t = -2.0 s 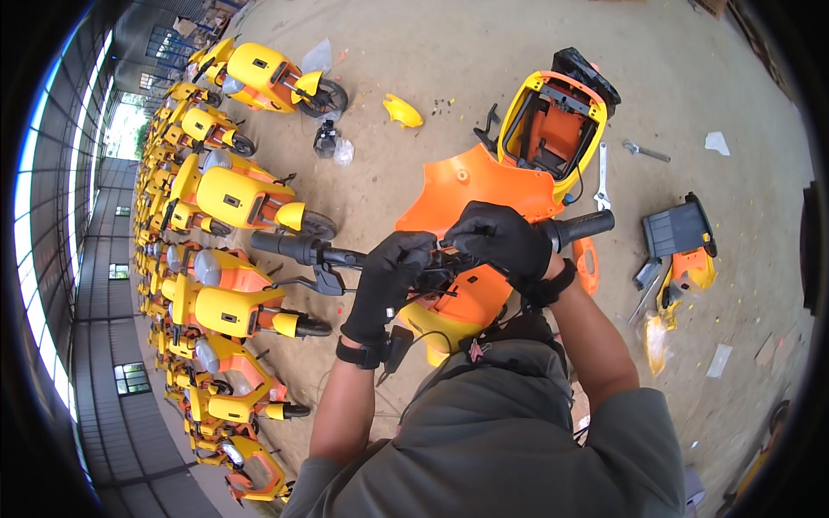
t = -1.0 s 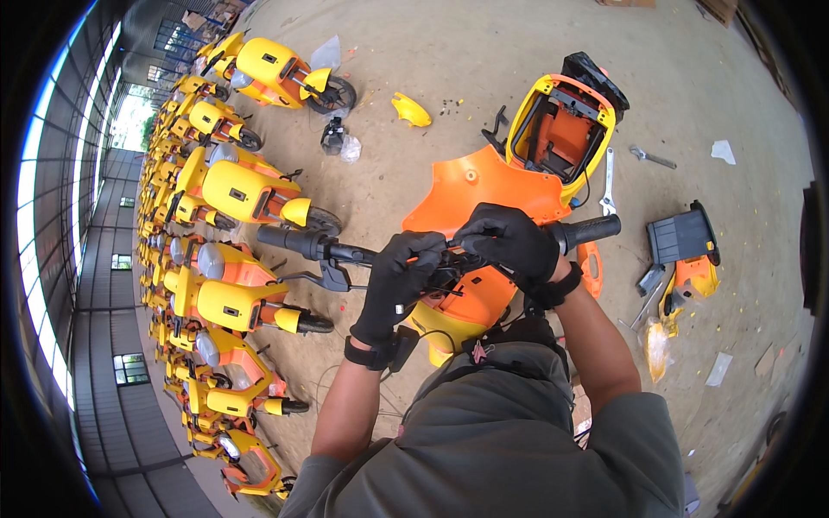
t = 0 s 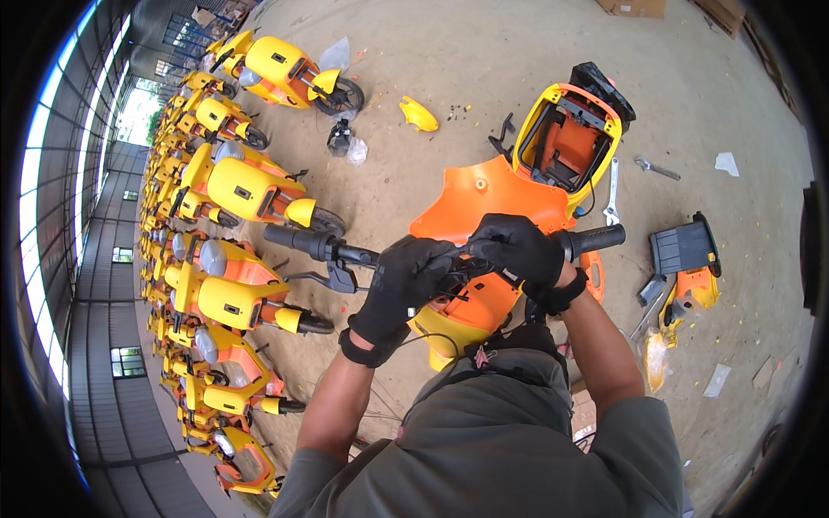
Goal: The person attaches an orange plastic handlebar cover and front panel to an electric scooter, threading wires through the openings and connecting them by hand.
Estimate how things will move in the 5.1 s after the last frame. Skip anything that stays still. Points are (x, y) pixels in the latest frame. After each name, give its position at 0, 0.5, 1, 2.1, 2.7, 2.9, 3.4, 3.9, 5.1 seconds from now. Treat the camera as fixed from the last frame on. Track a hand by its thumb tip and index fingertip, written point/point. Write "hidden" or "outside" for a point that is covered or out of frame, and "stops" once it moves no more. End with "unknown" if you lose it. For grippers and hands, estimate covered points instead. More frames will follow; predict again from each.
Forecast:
orange plastic handlebar cover: (492, 202) (492, 202) (492, 202) (485, 225) (484, 216) (492, 138) (459, 134) (512, 153) (439, 248)
black scooter handlebar with grips: (449, 265) (450, 264) (457, 268) (438, 273) (418, 285) (411, 301) stops
black wire bundle with connectors: (460, 258) (459, 264) (462, 278) (479, 258) (488, 259) (499, 249) (499, 249) (499, 249) hidden
left hand: (447, 264)/(452, 249) (447, 266)/(447, 253) (447, 282)/(452, 263) (455, 253)/(457, 244) (466, 254)/(466, 243) (456, 227)/(444, 195) (426, 201)/(376, 143) (362, 220)/(364, 182) (370, 275)/(363, 249)
right hand: (478, 251)/(478, 249) (475, 255)/(475, 255) (476, 273)/(478, 266) (531, 223)/(549, 216) (517, 206)/(537, 203) (524, 116)/(527, 110) (499, 148)/(495, 117) (563, 142)/(530, 137) (558, 255)/(564, 218)

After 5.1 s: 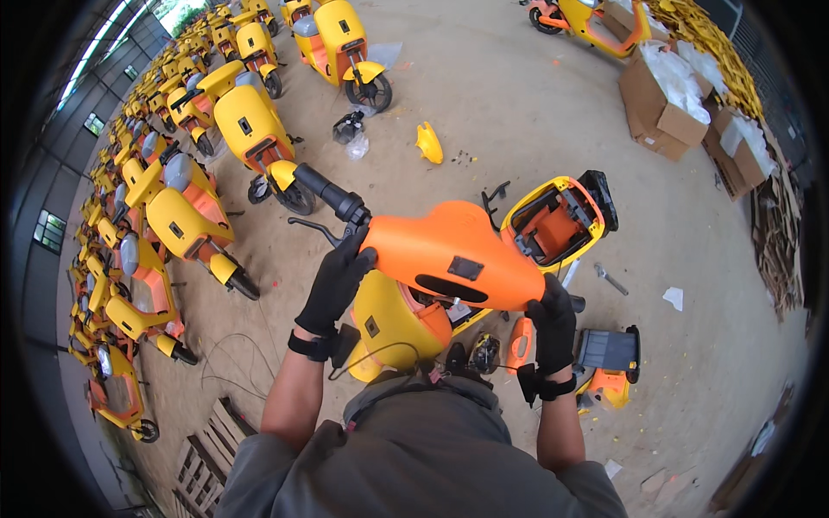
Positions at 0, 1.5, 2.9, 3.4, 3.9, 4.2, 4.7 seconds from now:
orange plastic handlebar cover: (453, 255) (442, 249) (466, 227) (465, 229) (463, 229) (469, 237) (480, 249)
left hand: (374, 254)/(373, 229) (375, 242)/(395, 203) (411, 217)/(424, 191) (410, 215)/(421, 192) (404, 217)/(418, 192) (407, 222)/(417, 197) (420, 236)/(428, 212)
right hand: (532, 302)/(544, 276) (515, 275)/(515, 261) (503, 266)/(531, 245) (515, 263)/(533, 243) (515, 263)/(527, 249) (518, 266)/(527, 259) (534, 295)/(547, 277)

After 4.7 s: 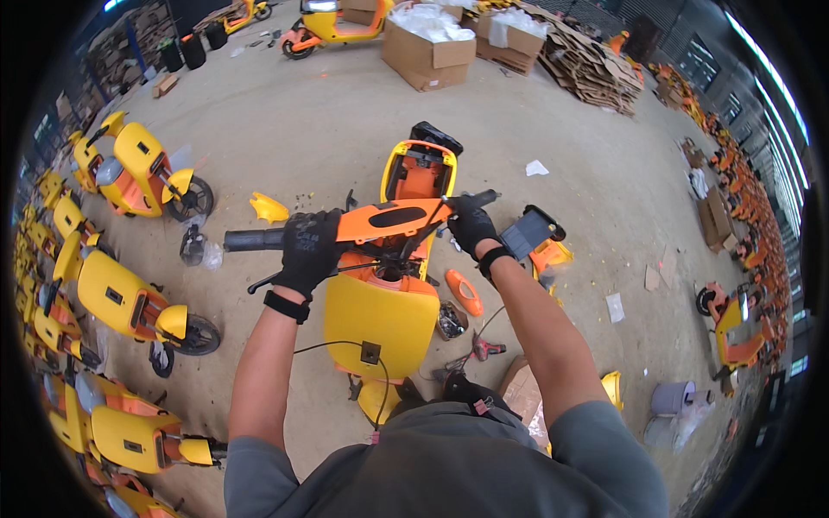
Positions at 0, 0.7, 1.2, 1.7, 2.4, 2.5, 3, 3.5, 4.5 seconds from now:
orange plastic handlebar cover: (392, 219) (382, 220) (383, 221) (375, 221) (378, 222) (378, 222) (376, 226) (379, 219) (381, 220)
black scooter handlebar with grips: (390, 241) (377, 239) (375, 242) (369, 245) stops
left hand: (346, 241)/(339, 217) (342, 242)/(336, 215) (357, 251)/(352, 207) (371, 242)/(355, 212) (379, 246)/(369, 209) (377, 244)/(366, 210) (371, 260)/(356, 211) (380, 241)/(368, 212) (364, 241)/(369, 208)
right hand: (451, 221)/(448, 203) (436, 235)/(432, 195) (426, 233)/(420, 196) (421, 232)/(416, 197) (418, 233)/(414, 198) (417, 235)/(413, 198) (411, 235)/(409, 201) (416, 232)/(414, 200) (426, 226)/(422, 200)

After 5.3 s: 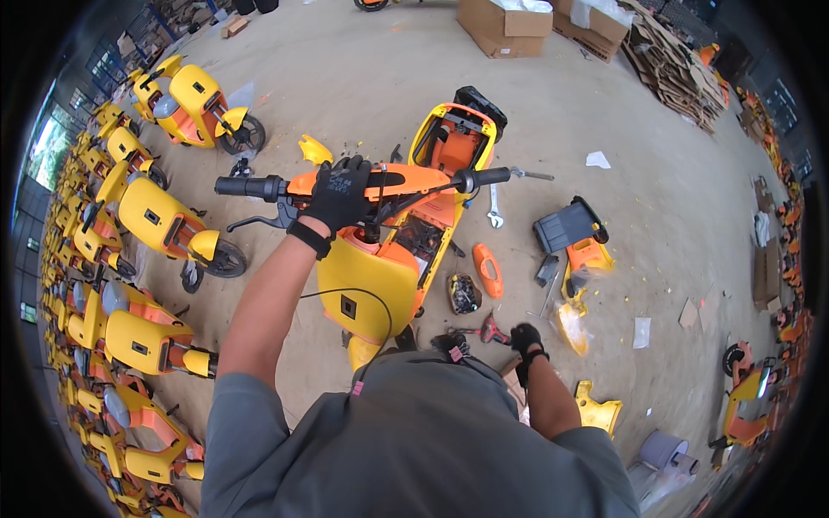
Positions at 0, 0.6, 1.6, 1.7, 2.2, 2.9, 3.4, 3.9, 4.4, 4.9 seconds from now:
orange plastic handlebar cover: (386, 180) (386, 183) (378, 175) (380, 175) (385, 177) (382, 180) (388, 175) (364, 180) (382, 174) (389, 169)
left hand: (372, 197)/(368, 171) (357, 191)/(360, 161) (359, 180)/(361, 160) (355, 178)/(359, 159) (362, 187)/(367, 163) (363, 191)/(373, 161) (373, 189)/(383, 162) (382, 208)/(385, 184) (352, 264)/(344, 252) (344, 220)/(337, 209)
right hand: (508, 332)/(510, 332) (505, 375)/(499, 385) (510, 402)/(510, 405) (504, 402)/(507, 403) (487, 411)/(494, 410) (502, 371)/(496, 377) (426, 201)/(425, 164) (399, 190)/(414, 173) (429, 196)/(432, 159) (434, 191)/(439, 156)

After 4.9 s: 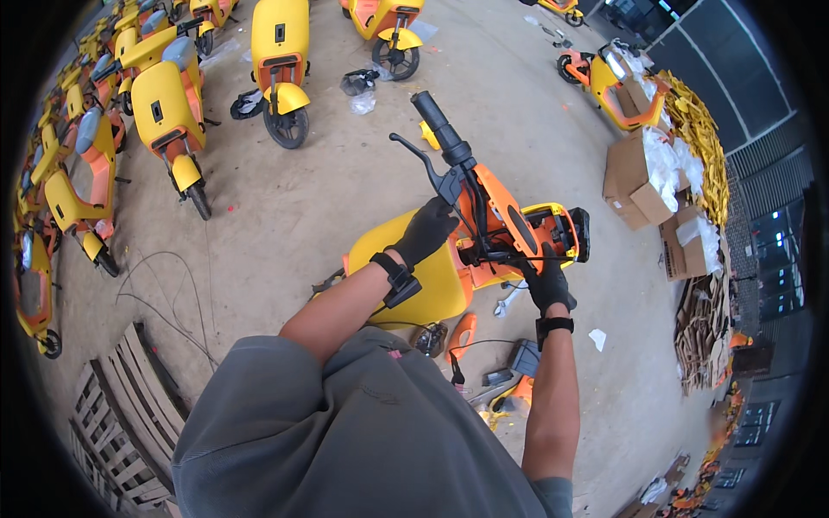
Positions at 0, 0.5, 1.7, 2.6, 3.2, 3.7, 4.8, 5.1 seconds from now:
orange plastic handlebar cover: (509, 218) (512, 215) (507, 220) (501, 219) (498, 217) (493, 216) stops
left hand: (454, 219)/(452, 204) (460, 214)/(459, 215) (457, 220)/(460, 222) (469, 220)/(470, 215) (465, 217)/(460, 219) (433, 246)/(436, 238) (467, 262)/(478, 250) (467, 257)/(477, 250)
right hand: (522, 265)/(546, 246) (530, 270)/(545, 245) (537, 278)/(545, 249) (527, 272)/(541, 251) (525, 271)/(538, 251) stops

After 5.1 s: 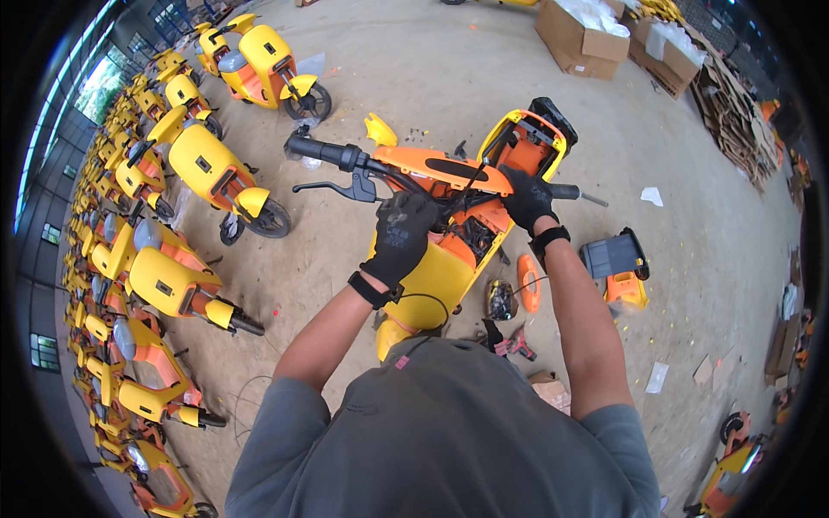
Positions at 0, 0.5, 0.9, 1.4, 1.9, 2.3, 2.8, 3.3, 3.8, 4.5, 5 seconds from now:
orange plastic handlebar cover: (443, 170) (442, 170) (445, 168) (447, 169) (441, 174) (459, 155) (468, 155) (473, 162) (472, 162) (468, 170) (485, 201)
thin black brake cable: (392, 199) (381, 199) (381, 200) (380, 206) (380, 214) (383, 216) (402, 194) (417, 205) (405, 205) (408, 206) (416, 206)
black wire bundle with connectors: hidden hidden hidden hidden (453, 193) (453, 193) (453, 193) (455, 189) (438, 179) (441, 181) (443, 188)
left hand: (432, 228)/(434, 216) (397, 241)/(407, 223) (398, 243)/(407, 227) (407, 254)/(414, 232) (382, 261)/(389, 256) (384, 268)/(394, 259) (426, 220)/(421, 209) (444, 208)/(443, 204) (424, 198)/(446, 190) (431, 198)/(453, 189) (434, 209)/(449, 195)
right hand: (505, 193)/(501, 168) (505, 193)/(502, 167) (506, 195)/(502, 168) (507, 194)/(504, 167) (501, 180)/(505, 168) (509, 166)/(514, 167) (518, 166)/(521, 164) (523, 174)/(526, 169) (525, 177)/(526, 171) (521, 180)/(523, 175) (513, 192)/(523, 193)

